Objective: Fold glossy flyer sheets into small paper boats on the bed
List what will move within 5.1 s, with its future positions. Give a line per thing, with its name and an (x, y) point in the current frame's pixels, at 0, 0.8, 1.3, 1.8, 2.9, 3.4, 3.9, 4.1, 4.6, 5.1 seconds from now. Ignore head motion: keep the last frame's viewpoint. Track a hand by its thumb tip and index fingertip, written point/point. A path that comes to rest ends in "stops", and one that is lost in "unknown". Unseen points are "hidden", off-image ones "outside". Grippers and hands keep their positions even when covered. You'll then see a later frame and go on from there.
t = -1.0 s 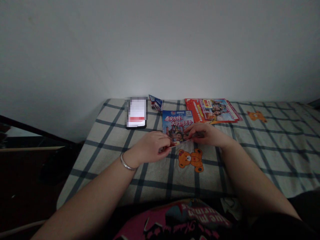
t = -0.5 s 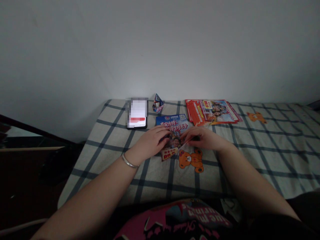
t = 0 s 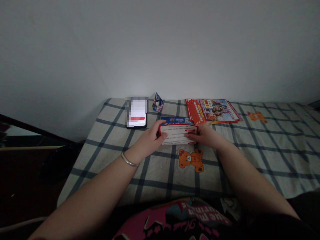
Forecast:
small blue paper boat: (158, 103) (158, 103) (158, 103) (158, 103) (164, 101) (165, 101) stops
left hand: (166, 133)/(165, 122) (171, 141)/(174, 132) (170, 139)/(172, 134) (169, 143)/(172, 137) (168, 143)/(173, 138) (169, 143)/(173, 138) (168, 142)/(173, 134) (168, 142)/(172, 132) (169, 139)/(169, 125) (169, 142)/(172, 128)
right hand: (186, 136)/(184, 136) (186, 131)/(188, 123) (192, 121)/(188, 116) (196, 120)/(193, 116) (168, 106)/(169, 107) (166, 103)/(167, 103) (182, 133)/(181, 124) (184, 135)/(182, 124) (183, 134)/(182, 125) (185, 134)/(185, 131)

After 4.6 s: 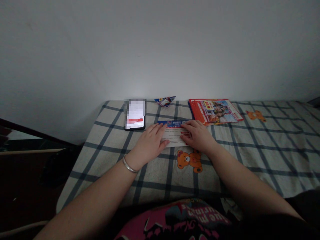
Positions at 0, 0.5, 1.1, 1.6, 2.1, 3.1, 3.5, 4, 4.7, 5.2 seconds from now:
left hand: (167, 141)/(168, 126) (167, 144)/(170, 129) (166, 136)/(164, 122) (161, 132)/(161, 116) (161, 130)/(164, 125) (159, 127)/(161, 124) (158, 126)/(160, 122) (158, 126)/(160, 125) (157, 125)/(159, 124) (160, 127)/(161, 127)
right hand: (182, 135)/(180, 126) (183, 135)/(183, 132) (182, 129)/(182, 127) (182, 129)/(181, 127) (184, 128)/(185, 125) (183, 126)/(185, 122) (184, 125)/(188, 122) (184, 125)/(186, 124) (184, 126)/(184, 125) (183, 126)/(183, 126)

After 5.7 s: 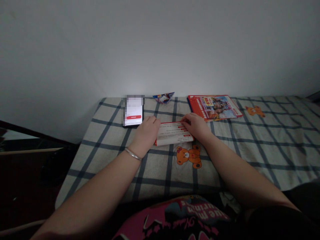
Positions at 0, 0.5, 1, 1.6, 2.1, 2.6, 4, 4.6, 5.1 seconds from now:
left hand: (157, 124)/(159, 127) (158, 126)/(160, 125) (161, 128)/(163, 127) (167, 138)/(164, 128) (170, 142)/(165, 128) (165, 144)/(165, 127) (155, 146)/(161, 136) (169, 147)/(168, 144) (170, 147)/(169, 143)
right hand: (183, 122)/(181, 123) (183, 122)/(182, 123) (183, 123)/(177, 124) (177, 138)/(177, 124) (177, 145)/(177, 124) (180, 145)/(177, 124) (194, 142)/(183, 131) (180, 146)/(183, 132) (176, 146)/(175, 142)

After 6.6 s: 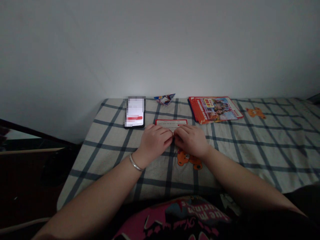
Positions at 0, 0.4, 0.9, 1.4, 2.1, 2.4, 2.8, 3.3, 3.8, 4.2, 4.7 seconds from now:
glossy flyer sheet: (172, 129) (169, 126) (169, 124) (169, 123) (167, 125) (170, 125) (171, 125) (171, 125) (173, 124) stops
left hand: (172, 137)/(170, 138) (168, 134)/(167, 136) (165, 132)/(165, 134) (163, 130)/(164, 131) (168, 136)/(168, 138) (163, 134)/(164, 135) (161, 133)/(162, 135) (161, 131)/(161, 133) (154, 130)/(157, 131) (155, 129)/(157, 128) (161, 134)/(161, 135)
right hand: (176, 136)/(176, 137) (182, 132)/(180, 132) (189, 130)/(187, 130) (184, 129)/(183, 130) (178, 138)/(177, 140) (182, 136)/(181, 138) (180, 136)/(178, 136) (181, 135)/(181, 137) (187, 133)/(187, 135) (187, 134)/(187, 136) (181, 138)/(179, 135)

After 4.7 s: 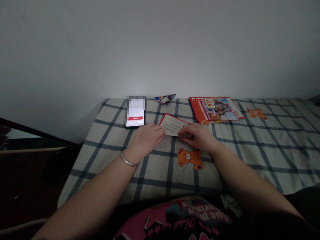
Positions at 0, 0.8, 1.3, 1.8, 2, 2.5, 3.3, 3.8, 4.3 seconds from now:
glossy flyer sheet: (174, 126) (177, 129) (178, 131) (178, 132) (178, 133) (176, 134) (174, 134) stops
left hand: (161, 135)/(161, 135) (166, 138)/(169, 134) (167, 142)/(170, 138) (165, 142)/(169, 142) (164, 143)/(169, 143) (168, 136)/(168, 129) (168, 129)/(169, 132) (167, 131)/(169, 127) (161, 126)/(163, 125)
right hand: (182, 138)/(179, 136) (181, 139)/(182, 139) (183, 132)/(184, 133) (181, 129)/(183, 131) (179, 130)/(182, 131) (179, 130)/(182, 130) (177, 129)/(179, 130) (177, 130)/(176, 129) (177, 133)/(177, 124)

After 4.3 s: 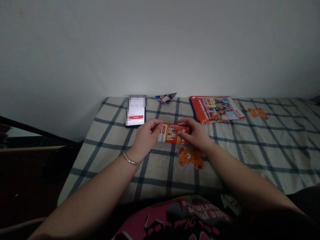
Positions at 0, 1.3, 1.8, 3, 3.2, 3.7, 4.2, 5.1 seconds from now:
right hand: (177, 133)/(178, 124) (180, 129)/(182, 127) (178, 132)/(177, 123) (181, 127)/(180, 127) (180, 130)/(180, 123) (180, 128)/(179, 123) (182, 127)/(180, 122) (179, 127)/(176, 125)

